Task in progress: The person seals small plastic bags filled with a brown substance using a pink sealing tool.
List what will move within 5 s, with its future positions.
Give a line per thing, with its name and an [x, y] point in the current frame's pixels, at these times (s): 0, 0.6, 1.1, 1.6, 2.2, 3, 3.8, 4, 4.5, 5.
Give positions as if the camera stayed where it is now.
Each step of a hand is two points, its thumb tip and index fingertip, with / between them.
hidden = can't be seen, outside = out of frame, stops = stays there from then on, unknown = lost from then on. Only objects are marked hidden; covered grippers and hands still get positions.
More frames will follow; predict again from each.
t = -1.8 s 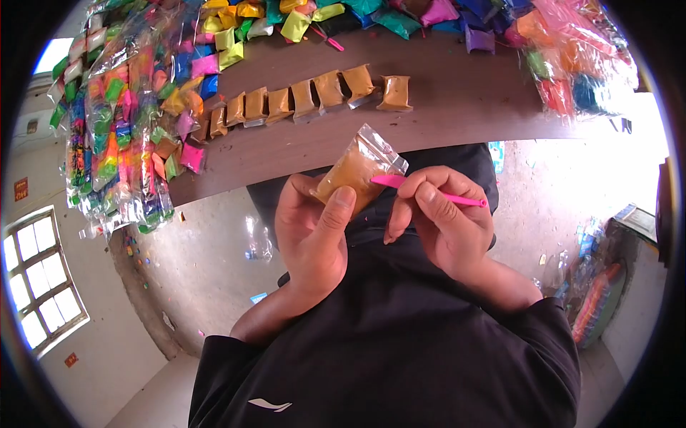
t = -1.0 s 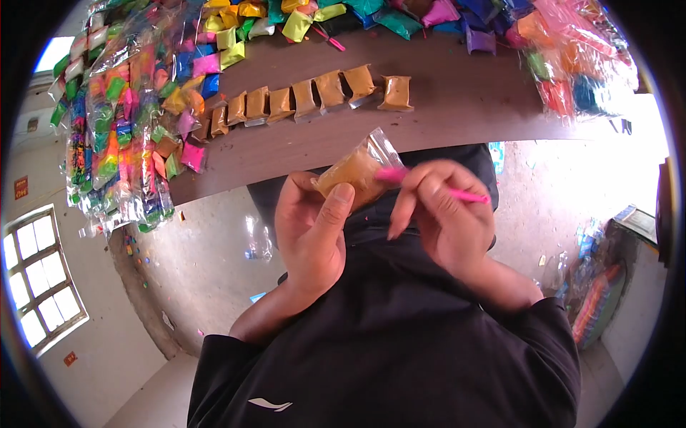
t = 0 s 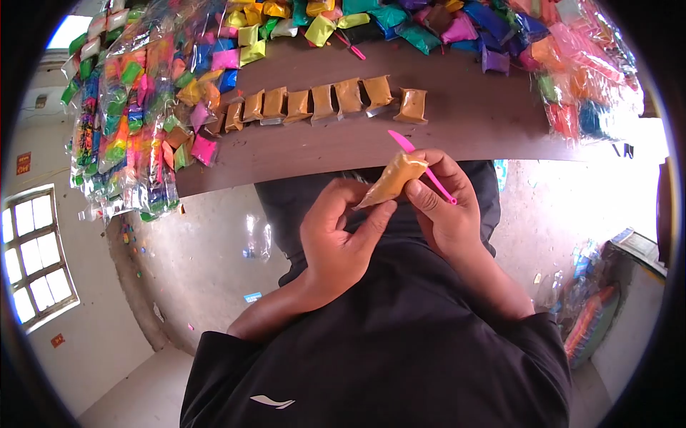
pink plastic knife tool: [424, 168] [445, 192] [436, 184] [450, 211] [431, 226] [444, 213] [447, 169] [451, 180] [430, 173] [420, 181]
small bag of brown clay: [392, 180] [393, 215] [394, 208] [376, 191] [375, 193] [369, 194] [393, 186] [385, 187] [389, 188] [387, 222]
left hand: [388, 208]/[376, 184] [357, 200]/[357, 199] [376, 202]/[389, 205] [370, 198]/[382, 182] [363, 203]/[390, 187] [347, 198]/[374, 189] [370, 198]/[376, 179] [357, 197]/[362, 174] [376, 215]/[381, 203] [369, 198]/[392, 183]
right hand: [412, 185]/[408, 159] [417, 210]/[419, 204] [417, 200]/[416, 184] [462, 225]/[433, 190] [429, 220]/[415, 208] [445, 203]/[425, 191] [420, 180]/[425, 155] [409, 197]/[423, 163] [404, 194]/[409, 172] [407, 208]/[404, 196]

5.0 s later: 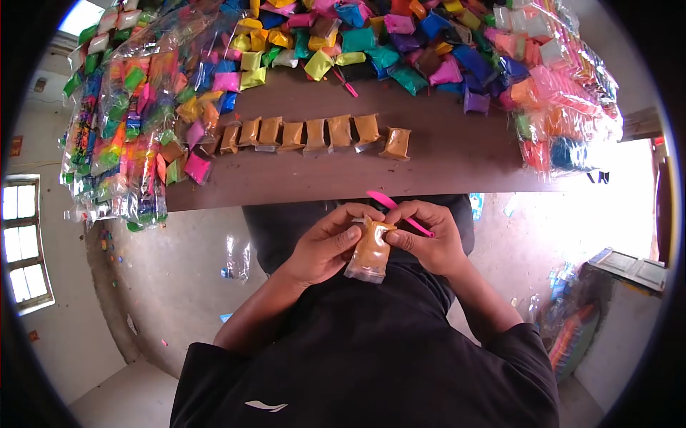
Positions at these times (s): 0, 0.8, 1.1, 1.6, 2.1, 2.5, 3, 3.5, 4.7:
pink plastic knife tool: [401, 213] [399, 215] [393, 214] [395, 214] [389, 216] [386, 222] [404, 198] stops
small bag of brown clay: [371, 248] [367, 239] [363, 238] [368, 236] [353, 211] [354, 216] [371, 196] [376, 197] [388, 197]
left hand: [356, 227]/[377, 214] [361, 228]/[369, 221] [357, 225]/[366, 231] [368, 226]/[369, 233] [350, 202]/[357, 198] [348, 201]/[359, 215] [367, 228]/[352, 208] [368, 222]/[363, 214] [372, 221]/[370, 211]
right hand: [389, 236]/[386, 226] [384, 238]/[382, 216] [384, 236]/[377, 213] [385, 229]/[384, 220] [372, 241]/[376, 216] [371, 240]/[372, 224] [388, 215]/[391, 204] [388, 219]/[391, 213] [398, 219]/[402, 213]

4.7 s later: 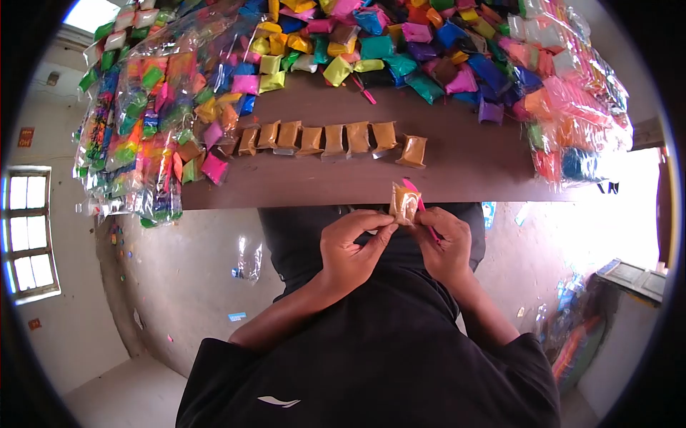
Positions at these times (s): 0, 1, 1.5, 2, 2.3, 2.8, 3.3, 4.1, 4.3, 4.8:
pink plastic knife tool: [421, 207] [446, 134] stops
small bag of brown clay: [404, 203] [435, 158] [432, 147] [429, 145] stops
small bag of brown clay: [248, 141] [242, 136] [243, 148] [218, 152] [227, 151] hidden hidden hidden hidden hidden
small bag of brown clay: [268, 136] [268, 136] [268, 136] [242, 146] [243, 135] [246, 145] [246, 149] hidden hidden hidden
left hand: [388, 227]/[387, 217] [259, 157]/[252, 133] [250, 159]/[242, 136] [234, 148]/[228, 149] [244, 159]/[237, 155] [252, 159]/[240, 128] [263, 172]/[244, 149] [272, 156]/[274, 121] [281, 158]/[275, 125] [315, 165]/[309, 116]
right hand: [413, 226]/[417, 220] [432, 177]/[442, 139] [433, 166]/[437, 133] [434, 163]/[435, 136] stops

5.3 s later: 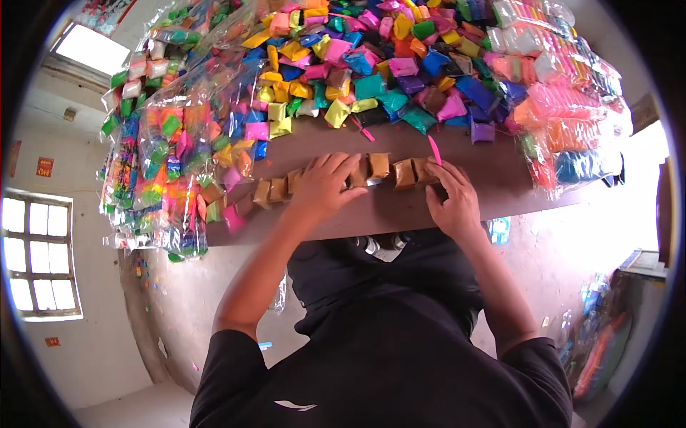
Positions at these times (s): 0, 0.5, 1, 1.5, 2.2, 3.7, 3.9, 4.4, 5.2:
pink plastic knife tool: [437, 156] [435, 156] [431, 157] [433, 158] [450, 149] [452, 156] [452, 156] [452, 156] [433, 164]
small bag of brown clay: [424, 170] [422, 169] [417, 167] [419, 168] [445, 165] [433, 170] stops
large clear plastic bag: hidden hidden [249, 18] [249, 18] [249, 18] outside outside outside hidden
left hand: [363, 192]/[357, 154] [389, 192]/[394, 149] [389, 193]/[400, 157] [305, 211]/[284, 173] [292, 205]/[290, 171] outside outside outside [379, 196]/[371, 173]
right hand: [434, 188]/[432, 164] [435, 188]/[433, 164] [432, 186]/[427, 168] [433, 184]/[429, 169] [445, 178]/[443, 161] [450, 177]/[449, 162] [454, 178]/[452, 164] [453, 179]/[452, 164] [417, 200]/[417, 170]

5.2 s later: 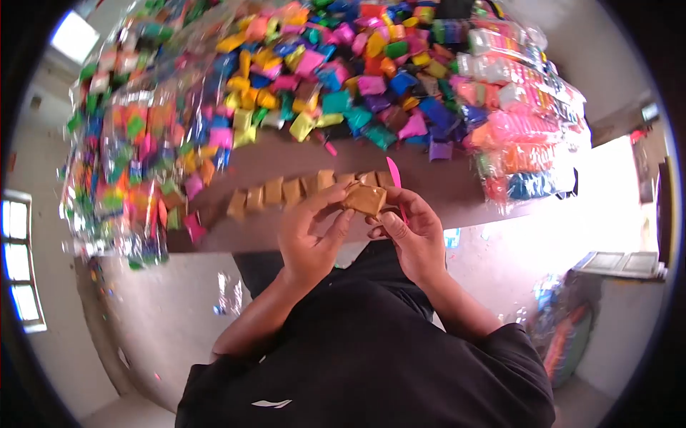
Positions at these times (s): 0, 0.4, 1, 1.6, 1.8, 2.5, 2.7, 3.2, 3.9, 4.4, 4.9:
pink plastic knife tool: [398, 186] [357, 225] [365, 239] [358, 255] [375, 239] [356, 280] [350, 278] [347, 287] [342, 288] [348, 278] [346, 288]
small bag of brown clay: [366, 199] [337, 246] [336, 258] [341, 276] [332, 263] [329, 277] [328, 277] [331, 279] [337, 278] [333, 279] [333, 284]
left hand: [347, 214]/[341, 193] [312, 255]/[308, 235] [332, 267]/[337, 244] [340, 280]/[346, 272] [338, 274]/[340, 262] [343, 280]/[331, 260] [340, 280]/[330, 261] [341, 283]/[332, 263] [343, 277]/[334, 268] [348, 282]/[331, 271] [341, 279]/[328, 275]
right hand: [382, 219]/[381, 190] [340, 260]/[344, 237] [353, 268]/[354, 253] [365, 277]/[362, 272] [371, 268]/[368, 266] [360, 278]/[360, 279] [352, 280]/[358, 282] [351, 291]/[355, 292] [350, 291]/[357, 290] [350, 292]/[358, 293] [350, 295]/[355, 301]

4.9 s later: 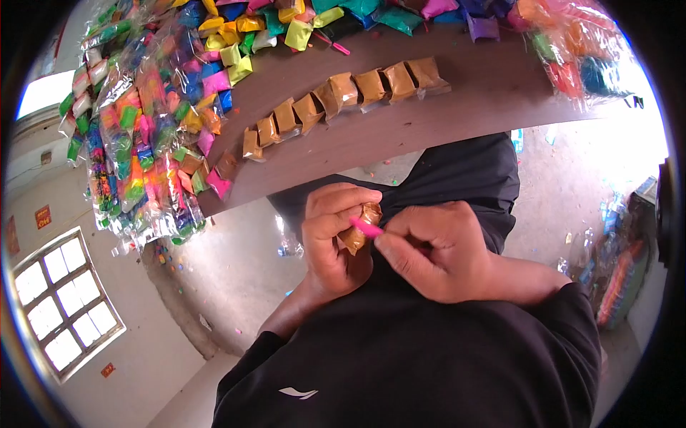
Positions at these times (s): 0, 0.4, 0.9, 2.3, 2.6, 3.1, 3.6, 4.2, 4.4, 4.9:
pink plastic knife tool: [377, 232] [377, 231] [373, 244] [425, 216] [414, 224] [439, 238] [429, 213] [391, 207] [384, 200] [381, 202]
small bag of brown clay: [361, 227] [361, 230] [361, 232] [374, 232] [375, 228] [361, 220] [358, 223] [352, 199] [356, 200] [358, 195]
left hand: [374, 216]/[350, 216] [377, 215]/[355, 215] [375, 215]/[356, 216] [376, 229]/[364, 247] [373, 227]/[369, 249] [381, 240]/[375, 197] [376, 224]/[367, 199] [367, 205]/[362, 182] [366, 203]/[356, 186] [359, 192]/[357, 186]
right hand: [383, 243]/[393, 250] [385, 245]/[394, 250] [383, 253]/[395, 256] [383, 241]/[390, 229] [391, 237]/[395, 227] [408, 221]/[415, 213] [388, 221]/[390, 199] [397, 211]/[404, 211] [389, 212]/[402, 212] [391, 218]/[417, 228]

